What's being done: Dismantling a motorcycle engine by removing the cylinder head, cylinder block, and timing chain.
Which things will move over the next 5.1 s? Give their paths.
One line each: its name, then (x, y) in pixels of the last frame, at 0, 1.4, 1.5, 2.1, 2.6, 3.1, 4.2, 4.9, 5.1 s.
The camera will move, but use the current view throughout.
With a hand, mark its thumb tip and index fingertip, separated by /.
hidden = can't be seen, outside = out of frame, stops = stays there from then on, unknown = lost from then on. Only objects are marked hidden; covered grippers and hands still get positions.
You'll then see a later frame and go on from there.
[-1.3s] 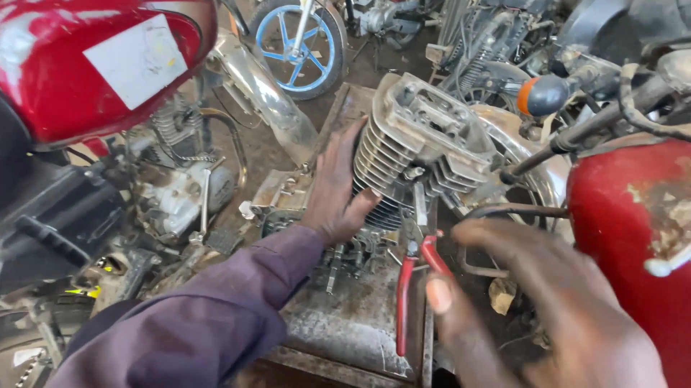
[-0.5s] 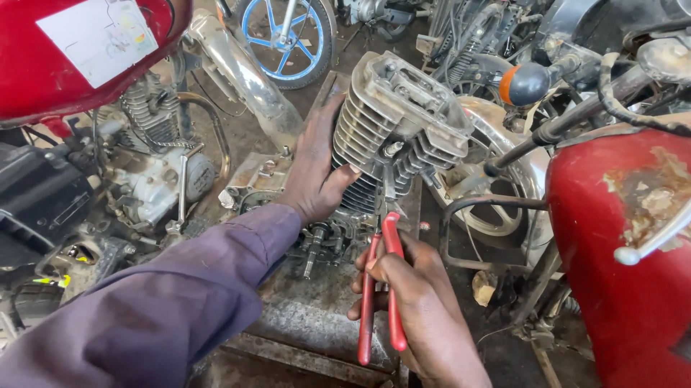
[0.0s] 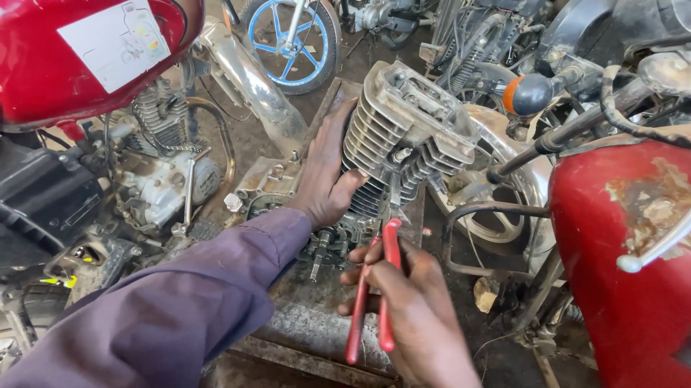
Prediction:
red-handled pliers: (379, 262) (411, 247) (412, 245) (417, 229) (409, 235) (405, 231) (401, 273) (367, 284) (367, 284)
left hand: (360, 167)/(355, 103) (361, 160)/(354, 98) (363, 161)/(355, 94) (363, 155)/(358, 95) (366, 158)/(357, 96) (364, 158)/(356, 96) (370, 149)/(363, 93) (360, 164)/(357, 100) (354, 168)/(350, 102)
right hand: (371, 262)/(367, 259) (408, 259)/(392, 232) (407, 258)/(392, 228) (424, 244)/(400, 217) (404, 247)/(397, 218) (403, 241)/(391, 216) (399, 290)/(391, 276) (518, 169)/(479, 157) (493, 115)/(463, 134)

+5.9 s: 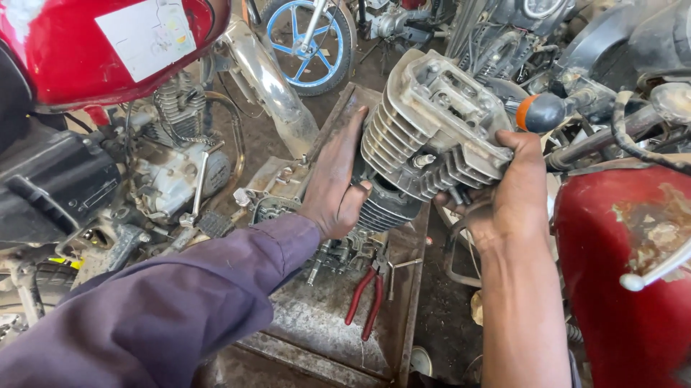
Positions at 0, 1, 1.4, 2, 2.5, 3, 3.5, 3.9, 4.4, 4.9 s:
silver finned cylinder head: (437, 129) (454, 110) (452, 106) (450, 115) (451, 113) (454, 118) (451, 117) (450, 120) (448, 119) (444, 121)
left hand: (364, 186)/(361, 105) (368, 177)/(385, 139) (367, 179)/(386, 141) (378, 186)/(388, 148) (374, 186)/(390, 136) (374, 186)/(389, 137) (371, 186)/(387, 136) (374, 187)/(389, 129) (374, 186)/(391, 138) (360, 86)/(396, 105)
right hand: (507, 123)/(474, 142) (526, 113)/(508, 110) (526, 111)/(513, 107) (525, 114)/(510, 112) (528, 110)/(509, 110) (534, 115)/(515, 112) (536, 117)/(500, 114) (525, 125)/(501, 119) (525, 122)/(504, 110) (532, 123)/(501, 116)

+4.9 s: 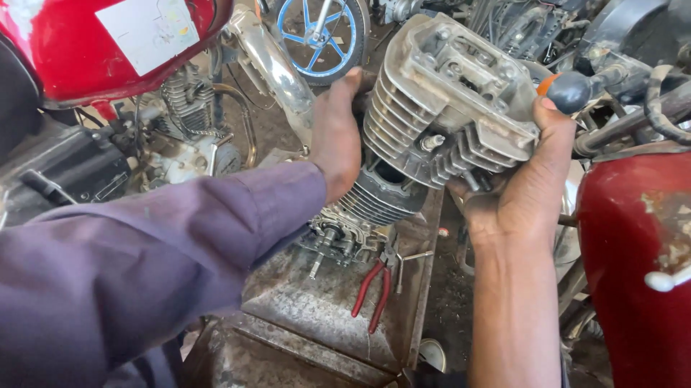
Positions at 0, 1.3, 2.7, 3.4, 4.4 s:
silver finned cylinder head: (448, 105) (451, 109) (455, 102) (463, 96) (469, 95)
left hand: (357, 69)/(399, 89) (444, 53)/(392, 55) (450, 43)/(388, 34) (438, 38)/(398, 50) (460, 27)/(380, 36)
right hand: (544, 103)/(512, 97) (415, 180)/(491, 159) (400, 170)/(450, 168) (406, 185)/(430, 169) (472, 195)/(488, 155)

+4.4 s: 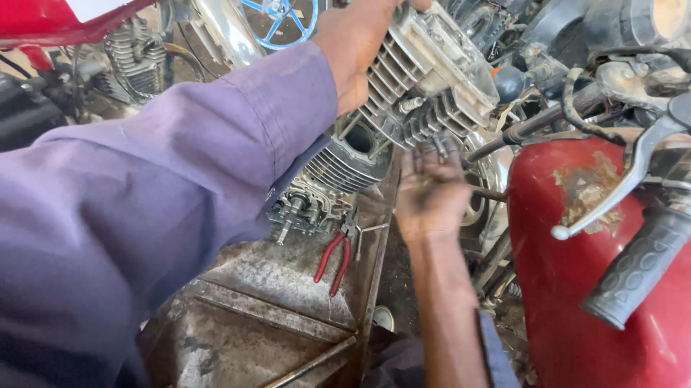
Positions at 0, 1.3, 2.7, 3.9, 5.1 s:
silver finned cylinder head: (426, 78) (418, 80) (429, 90) (431, 78) (471, 110)
left hand: (424, 12)/(349, 13) (338, 48)/(357, 54) (384, 92)/(375, 59) (378, 93)/(373, 51) (366, 78)/(382, 64)
right hand: (424, 170)/(439, 135) (486, 81)/(465, 80) (514, 93)/(468, 95) (532, 88)/(461, 100) (560, 124)/(517, 98)

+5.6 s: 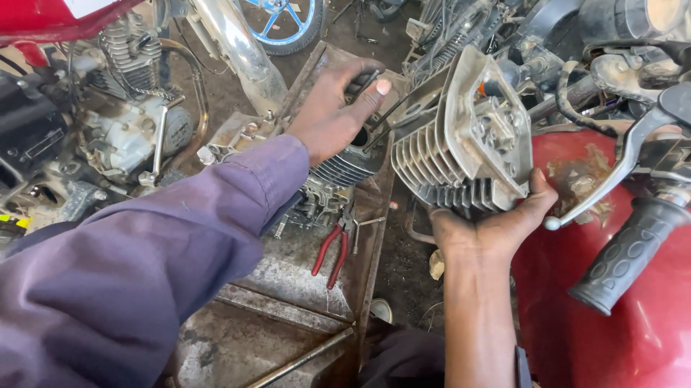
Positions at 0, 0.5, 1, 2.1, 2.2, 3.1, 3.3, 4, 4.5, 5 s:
silver finned cylinder head: (462, 135) (435, 185) (402, 182) (365, 185) stops
black finned cylinder block: (350, 160) (350, 160) (350, 160) (350, 160) (350, 160) (317, 166) (320, 164) (344, 144) (346, 142) (351, 139)
left hand: (388, 83)/(383, 68) (355, 122)/(373, 82) (357, 129)/(367, 114) (357, 128)/(374, 109) (368, 121)/(377, 93) (388, 79)/(341, 91) (387, 71)/(351, 92) (374, 89)/(344, 79) (385, 87)/(310, 59) (388, 85)/(333, 90)
right hand: (536, 171)/(503, 137) (492, 206)/(460, 193) (428, 159)/(434, 196) (454, 110)/(417, 98) (446, 99)/(400, 90) (419, 91)/(377, 124) (416, 97)/(377, 130) (388, 100)/(381, 118) (393, 100)/(368, 115) (396, 103)/(378, 117)

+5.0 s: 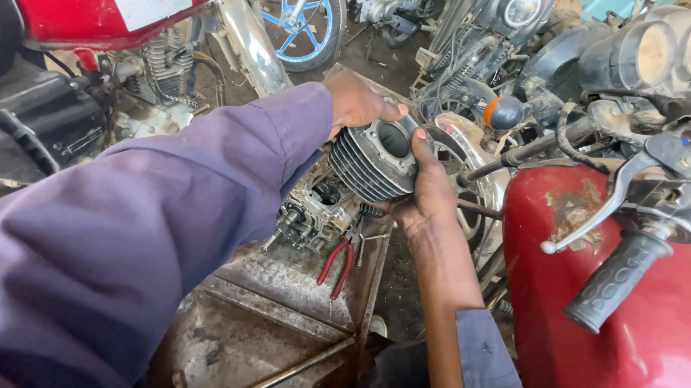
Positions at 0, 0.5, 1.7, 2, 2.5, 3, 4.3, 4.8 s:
black finned cylinder block: (379, 157) (379, 155) (449, 106) (501, 99) (427, 160) (409, 170) hidden hidden
engine crankcase with long studs: (310, 210) (310, 210) (297, 195) (304, 196) (302, 196) (296, 204) (260, 165) (278, 178)
left hand: (408, 112)/(357, 112) (405, 115)/(370, 116) (368, 103)/(383, 125) (394, 126)/(387, 124) (390, 131)/(368, 153) (373, 128)/(358, 163) (354, 132)/(344, 152) (358, 138)/(358, 162)
right hand: (415, 129)/(396, 140) (418, 126)/(389, 142) (500, 88)/(481, 84) (566, 107)/(537, 92) (470, 154)/(446, 164) (438, 153)/(435, 170) (326, 128)/(335, 118) (342, 133)/(343, 127)

